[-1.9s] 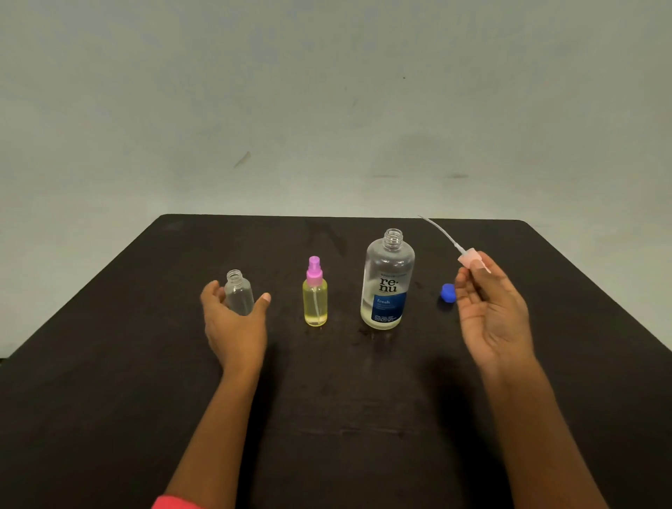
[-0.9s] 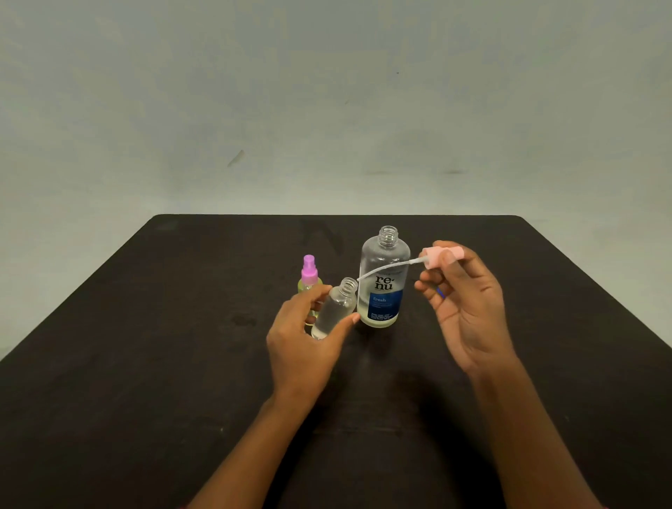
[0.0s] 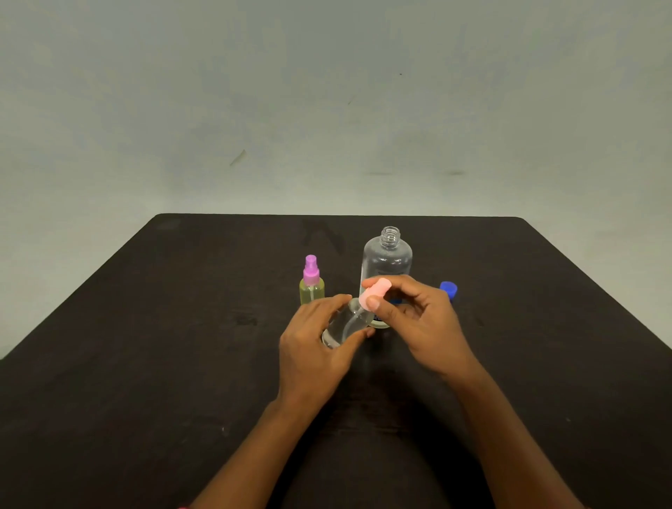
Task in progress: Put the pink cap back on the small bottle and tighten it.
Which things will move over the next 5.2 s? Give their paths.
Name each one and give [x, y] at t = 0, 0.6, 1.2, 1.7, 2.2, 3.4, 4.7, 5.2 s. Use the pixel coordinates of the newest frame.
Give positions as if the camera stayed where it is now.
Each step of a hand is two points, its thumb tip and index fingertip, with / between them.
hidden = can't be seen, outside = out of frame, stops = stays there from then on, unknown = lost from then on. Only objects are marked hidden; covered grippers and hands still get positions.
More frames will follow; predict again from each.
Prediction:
small clear bottle: [344, 324] [347, 324] [351, 324] [357, 332] [356, 330] stops
left hand: [371, 329]/[352, 292] [373, 328]/[352, 294] [377, 328]/[355, 293] [384, 336]/[365, 299] [379, 332]/[360, 297] stops
right hand: [368, 301]/[364, 287] [362, 302]/[361, 271] [369, 298]/[363, 265] [354, 309]/[366, 274] [356, 307]/[363, 280] [374, 292]/[361, 273] [375, 287]/[363, 272] [369, 292]/[367, 275]

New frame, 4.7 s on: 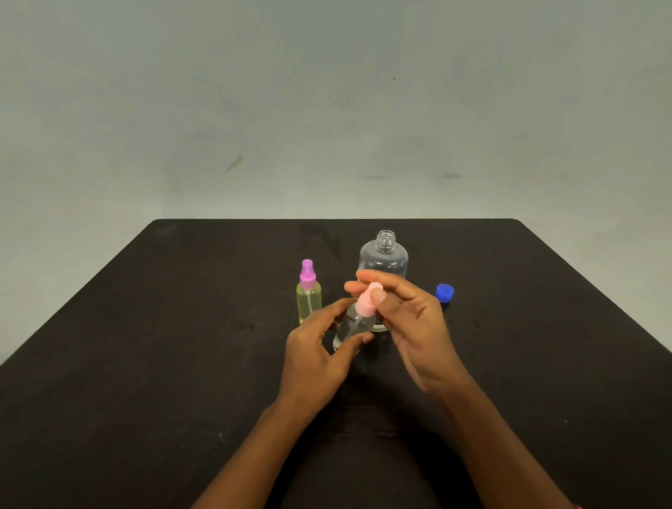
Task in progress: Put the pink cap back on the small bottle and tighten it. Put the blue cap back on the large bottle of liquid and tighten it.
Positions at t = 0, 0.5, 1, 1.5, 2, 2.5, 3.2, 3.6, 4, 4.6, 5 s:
small clear bottle: [354, 327] [355, 329] [355, 329] [265, 297] [236, 308] [231, 307] [278, 301] [280, 305] stops
pink spray cap with tube: [369, 299] [371, 300] [372, 299] [266, 261] [232, 280] [226, 279] [275, 272] stops
large Renu bottle: [382, 265] [382, 265] [382, 265] [382, 265] [382, 265] [382, 265] [382, 265] [382, 265] [382, 265] [399, 307] [398, 316]
blue bottle cap: [444, 293] [444, 293] [444, 293] [444, 293] [444, 293] [441, 301] [447, 272] [443, 277] [437, 270] [452, 248] [424, 255]
left hand: [370, 335]/[357, 296] [374, 338]/[358, 297] [372, 338]/[360, 298] [285, 288]/[253, 272] [248, 298]/[219, 284] [243, 298]/[215, 281] [289, 296]/[270, 272] [294, 298]/[267, 272] [375, 282]/[344, 244] [422, 313]/[375, 257] [420, 327]/[381, 267]
right hand: [370, 291]/[358, 276] [364, 296]/[362, 279] [361, 304]/[366, 288] [443, 271]/[438, 265] [439, 308]/[463, 272] [439, 309]/[433, 288] [441, 272]/[446, 259] [430, 273]/[448, 265] [422, 271]/[441, 261] [426, 256]/[441, 243] [398, 272]/[408, 250]

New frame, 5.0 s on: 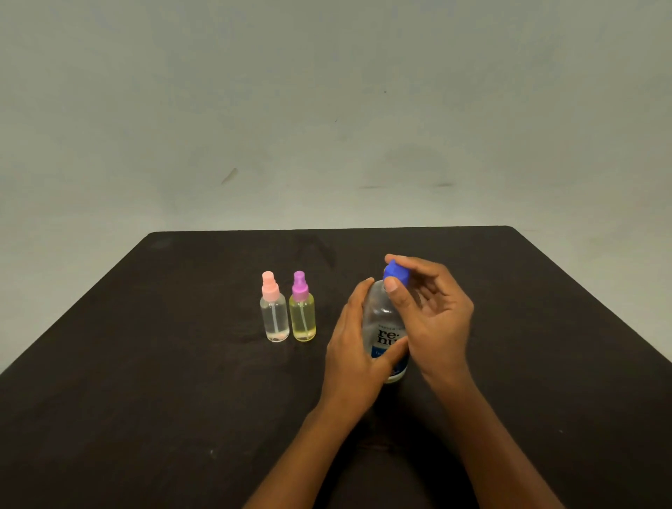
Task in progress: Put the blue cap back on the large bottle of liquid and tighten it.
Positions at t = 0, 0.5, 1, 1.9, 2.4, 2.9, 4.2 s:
right hand: [388, 283]/[397, 261] [377, 286]/[396, 268] [378, 285]/[393, 265] [390, 282]/[389, 264] [397, 281]/[390, 258] [381, 283]/[403, 249] [387, 286]/[403, 247]

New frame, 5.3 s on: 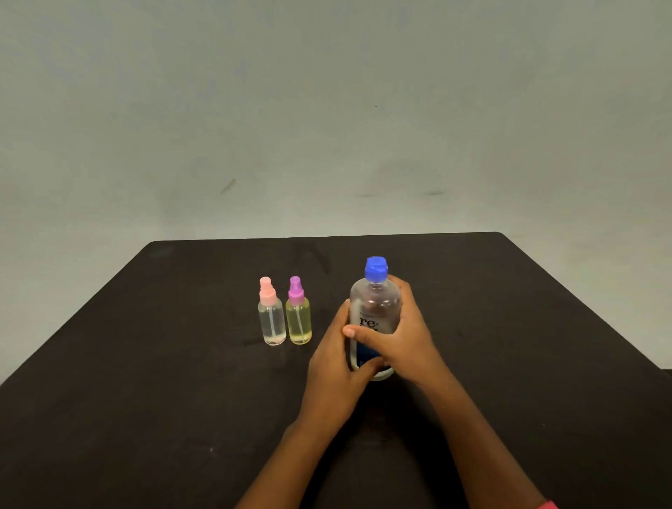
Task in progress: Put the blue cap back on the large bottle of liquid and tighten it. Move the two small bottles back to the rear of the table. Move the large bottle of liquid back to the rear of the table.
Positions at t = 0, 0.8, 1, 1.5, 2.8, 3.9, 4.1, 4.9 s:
small clear bottle: [272, 322] [272, 322] [272, 322] [277, 310] [294, 231] stops
pink spray cap with tube: [267, 291] [267, 291] [267, 291] [273, 280] [292, 210] stops
small yellow spray bottle with purple cap: [298, 313] [298, 313] [298, 313] [300, 302] [309, 228] stops
large Renu bottle: [375, 322] [406, 302] stops
blue bottle cap: [376, 269] [410, 256] stops
left hand: [386, 360]/[356, 299] [277, 334]/[241, 308] [280, 330]/[252, 304] [284, 318]/[280, 301] [297, 238]/[292, 229] [290, 249]/[271, 226] [290, 262]/[268, 238] [311, 300]/[304, 278]
right hand: [346, 331]/[372, 277] [374, 304]/[439, 268] [295, 352]/[312, 302] [294, 325]/[302, 305] [307, 241]/[314, 229] [304, 248]/[318, 223] [301, 261]/[313, 235] [321, 290]/[342, 258]

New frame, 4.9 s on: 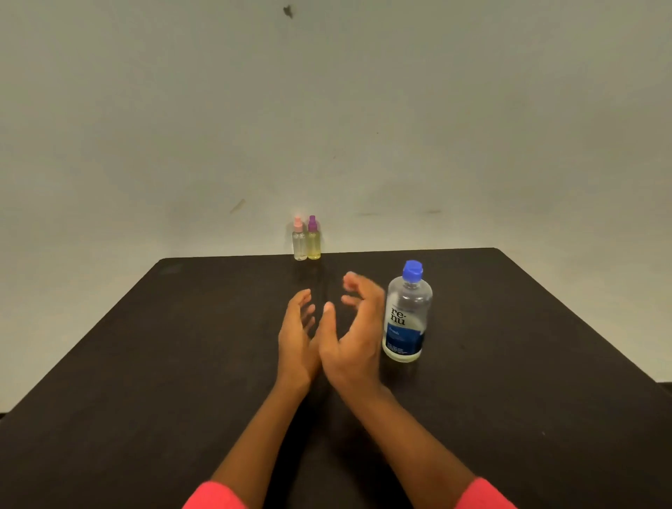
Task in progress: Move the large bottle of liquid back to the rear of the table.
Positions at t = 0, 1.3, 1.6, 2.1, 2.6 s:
large Renu bottle: [406, 318] [373, 274] [364, 259] [356, 239] [354, 232]
blue bottle cap: [413, 271] [373, 237] [365, 224] [355, 209] [354, 203]
left hand: [319, 313]/[313, 292] [370, 292]/[360, 266] [361, 277]/[354, 267] [354, 258]/[348, 248] [349, 258]/[343, 244]
right hand: [331, 304]/[350, 274] [370, 297]/[385, 268] [362, 286]/[378, 257] [357, 267]/[367, 240] [354, 257]/[367, 232]

